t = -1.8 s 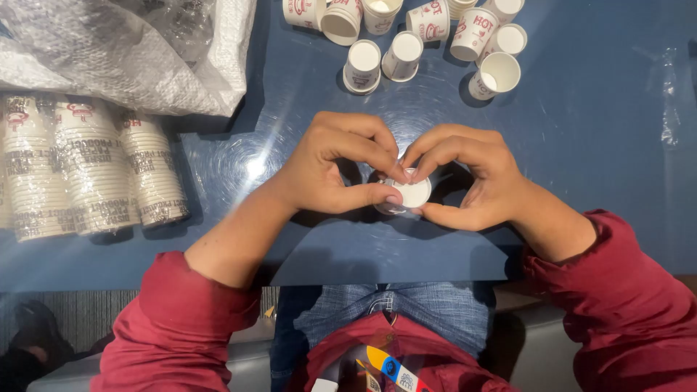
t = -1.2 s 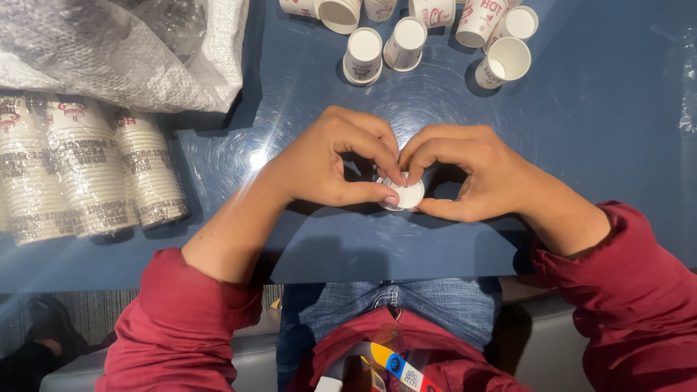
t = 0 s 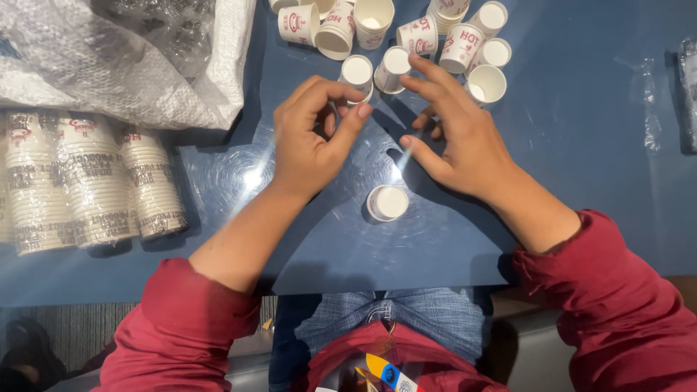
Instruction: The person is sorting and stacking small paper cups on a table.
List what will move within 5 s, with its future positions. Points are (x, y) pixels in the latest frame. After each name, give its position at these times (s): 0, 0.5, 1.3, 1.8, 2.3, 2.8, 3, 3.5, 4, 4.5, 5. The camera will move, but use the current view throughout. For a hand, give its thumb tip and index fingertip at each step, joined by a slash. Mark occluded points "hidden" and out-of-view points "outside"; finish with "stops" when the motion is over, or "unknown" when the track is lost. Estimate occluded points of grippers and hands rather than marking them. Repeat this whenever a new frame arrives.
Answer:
small white paper cup: (394, 69) (400, 99) (405, 125) (406, 158) (396, 187) (394, 196) (393, 196) (391, 202) stops
small white paper cup: (356, 75) (356, 75) (356, 75) (356, 75) (356, 75) (356, 75) (356, 75) (356, 75) (356, 75) (356, 75) (369, 92)
left hand: (366, 107)/(359, 101) (373, 119)/(365, 105) (403, 159)/(384, 118) (390, 176)/(385, 150) (393, 219)/(394, 174) (380, 214)/(387, 185) (378, 208)/(383, 183) (378, 218)/(383, 194) (375, 219)/(382, 198) (379, 138)/(368, 105) (370, 122)/(354, 66)
right hand: (404, 143)/(405, 83) (397, 121)/(410, 73) (422, 139)/(433, 89) (422, 178)/(426, 126) (422, 209)/(428, 165) (409, 210)/(411, 186) (410, 213)/(410, 185) (405, 216)/(406, 195) (403, 218)/(406, 199) (425, 158)/(419, 137) (375, 141)/(354, 104)

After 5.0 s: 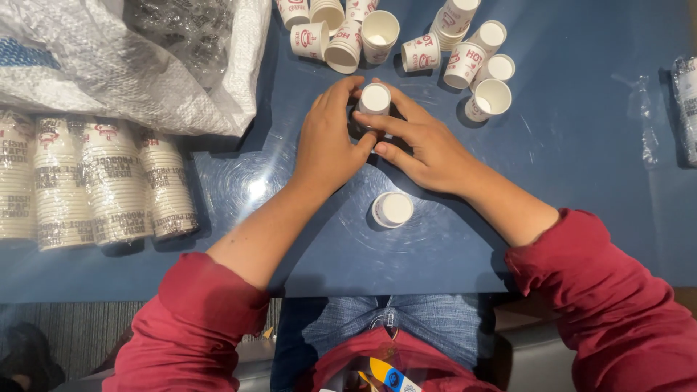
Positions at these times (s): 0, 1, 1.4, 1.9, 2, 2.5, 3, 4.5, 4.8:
small white paper cup: (372, 105) (432, 110) (415, 133) (407, 137) (405, 138) (401, 143) (412, 189) (393, 207) (391, 208)
left hand: (373, 133)/(358, 81) (385, 126)/(363, 104) (406, 164)/(396, 117) (400, 161)/(385, 129) (402, 165)/(379, 128) (404, 171)/(381, 129) (404, 213)/(399, 186) (383, 223)/(381, 207) (380, 223)/(380, 208)
right hand: (377, 151)/(358, 116) (458, 126)/(453, 113) (428, 159)/(436, 126) (409, 172)/(431, 129) (414, 163)/(428, 127) (411, 162)/(414, 124) (418, 216)/(422, 172) (405, 228)/(402, 204) (401, 230)/(399, 208)

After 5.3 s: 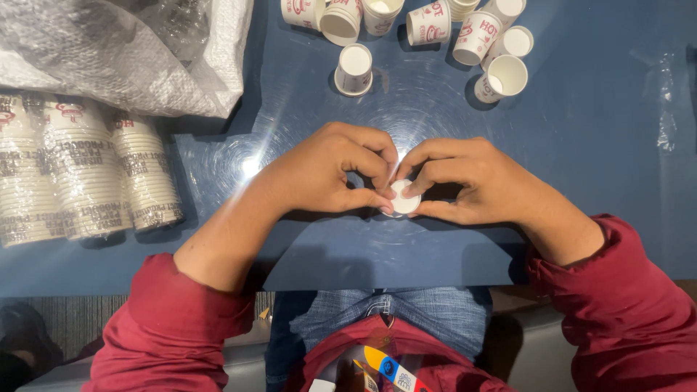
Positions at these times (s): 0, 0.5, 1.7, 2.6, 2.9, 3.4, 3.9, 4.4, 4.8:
small white paper cup: (354, 69) (354, 69) (403, 75) (447, 124) (443, 141) (424, 168) (419, 198) (409, 198) (405, 197)
small white paper cup: hidden hidden (370, 93) (347, 54) stops
left hand: (386, 211)/(383, 195) (373, 96)/(332, 29) (391, 110)/(363, 70) (416, 151)/(405, 104) (427, 169)/(405, 132) (409, 177)/(409, 149) (398, 202)/(404, 192) (399, 202)/(393, 192) (399, 203)/(385, 191)
right hand: (411, 214)/(410, 194) (427, 138)/(419, 98) (406, 145)/(398, 91) (461, 154)/(465, 105) (438, 172)/(447, 116) (428, 199)/(440, 149) (422, 215)/(429, 193) (419, 217)/(420, 194) (416, 217)/(418, 197)

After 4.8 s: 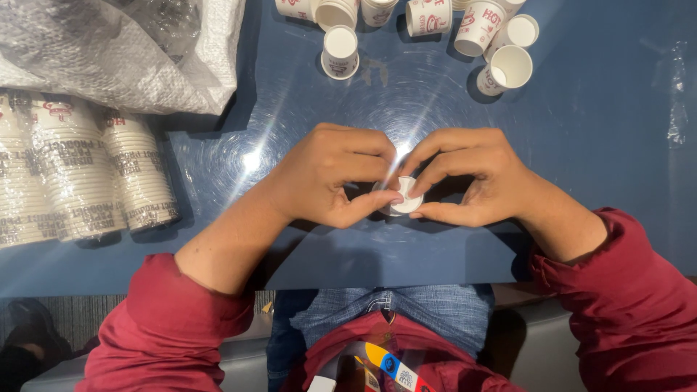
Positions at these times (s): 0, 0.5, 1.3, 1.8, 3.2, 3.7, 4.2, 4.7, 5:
small white paper cup: (340, 51) (340, 51) (379, 76) (401, 78) (429, 169) (419, 196) (412, 197) (408, 196) (405, 194)
left hand: (398, 201)/(384, 188) (397, 196)/(387, 184) (372, 106)/(373, 55) (393, 103)/(380, 71) (417, 182)/(418, 162) (405, 210)/(405, 193) (406, 204)/(393, 193) (405, 209)/(384, 197) (403, 209)/(368, 192)
right hand: (416, 215)/(418, 194) (425, 228)/(420, 192) (399, 148)/(391, 88) (421, 152)/(422, 76) (436, 194)/(446, 142) (424, 215)/(429, 187) (420, 215)/(424, 190) stops

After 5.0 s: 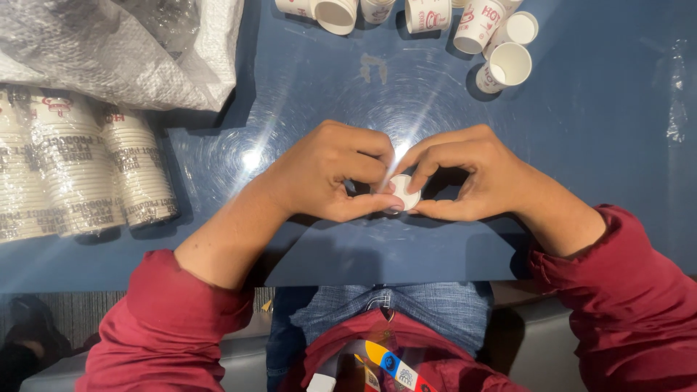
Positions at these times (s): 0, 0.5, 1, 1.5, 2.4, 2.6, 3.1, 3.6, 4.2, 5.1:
small white paper cup: (504, 68) (504, 68) (505, 82) (428, 117) (415, 116) (416, 118) (419, 126) (430, 135) (428, 129) (418, 186)
left hand: (398, 208)/(364, 192) (380, 101)/(375, 92) (387, 108)/(379, 100) (411, 155)/(410, 107) (395, 129)/(395, 94) (396, 130)/(395, 96) (402, 144)/(398, 100) (408, 146)/(404, 119) (409, 151)/(403, 123) (402, 198)/(404, 178)
right hand: (412, 213)/(419, 192) (439, 113)/(452, 97) (488, 84)/(501, 76) (445, 126)/(483, 128) (423, 142)/(438, 98) (426, 142)/(438, 99) (444, 134)/(451, 115) (427, 162)/(444, 105) (442, 148)/(449, 96) (421, 202)/(428, 171)

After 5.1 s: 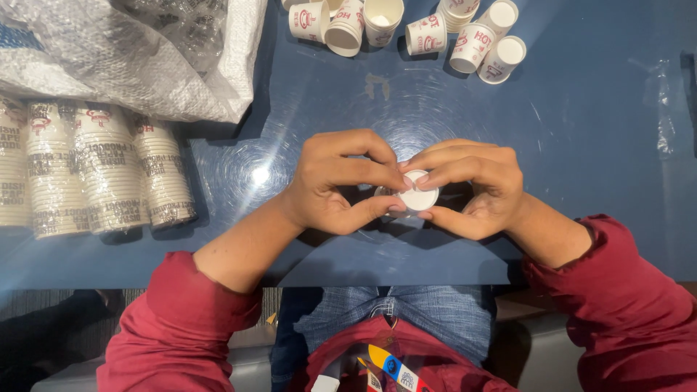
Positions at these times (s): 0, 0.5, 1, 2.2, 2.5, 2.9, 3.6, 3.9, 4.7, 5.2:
small white paper cup: (416, 192) (411, 194) (406, 197) (402, 199) (399, 199) (402, 202) (402, 202) (402, 202) (402, 202) hidden
small white paper cup: (502, 60) (502, 60) (502, 60) (502, 60) (502, 60) (502, 60) (516, 58) (507, 73) (426, 143) (418, 182)
left hand: (401, 204)/(403, 184) (398, 204)/(399, 187) (392, 199)/(392, 190) (395, 203)/(386, 191) (392, 200)/(384, 191) (393, 180)/(397, 157) (387, 121)/(387, 119) (389, 119)/(387, 115) (412, 175)/(414, 113) (407, 203)/(409, 165)
right hand: (420, 209)/(425, 179) (419, 208)/(419, 182) (417, 211)/(413, 188) (414, 202)/(413, 194) (409, 200)/(412, 189) (498, 79)/(523, 62) (499, 66)/(549, 26) (495, 80)/(537, 55) (440, 154)/(443, 110) (424, 201)/(442, 156)

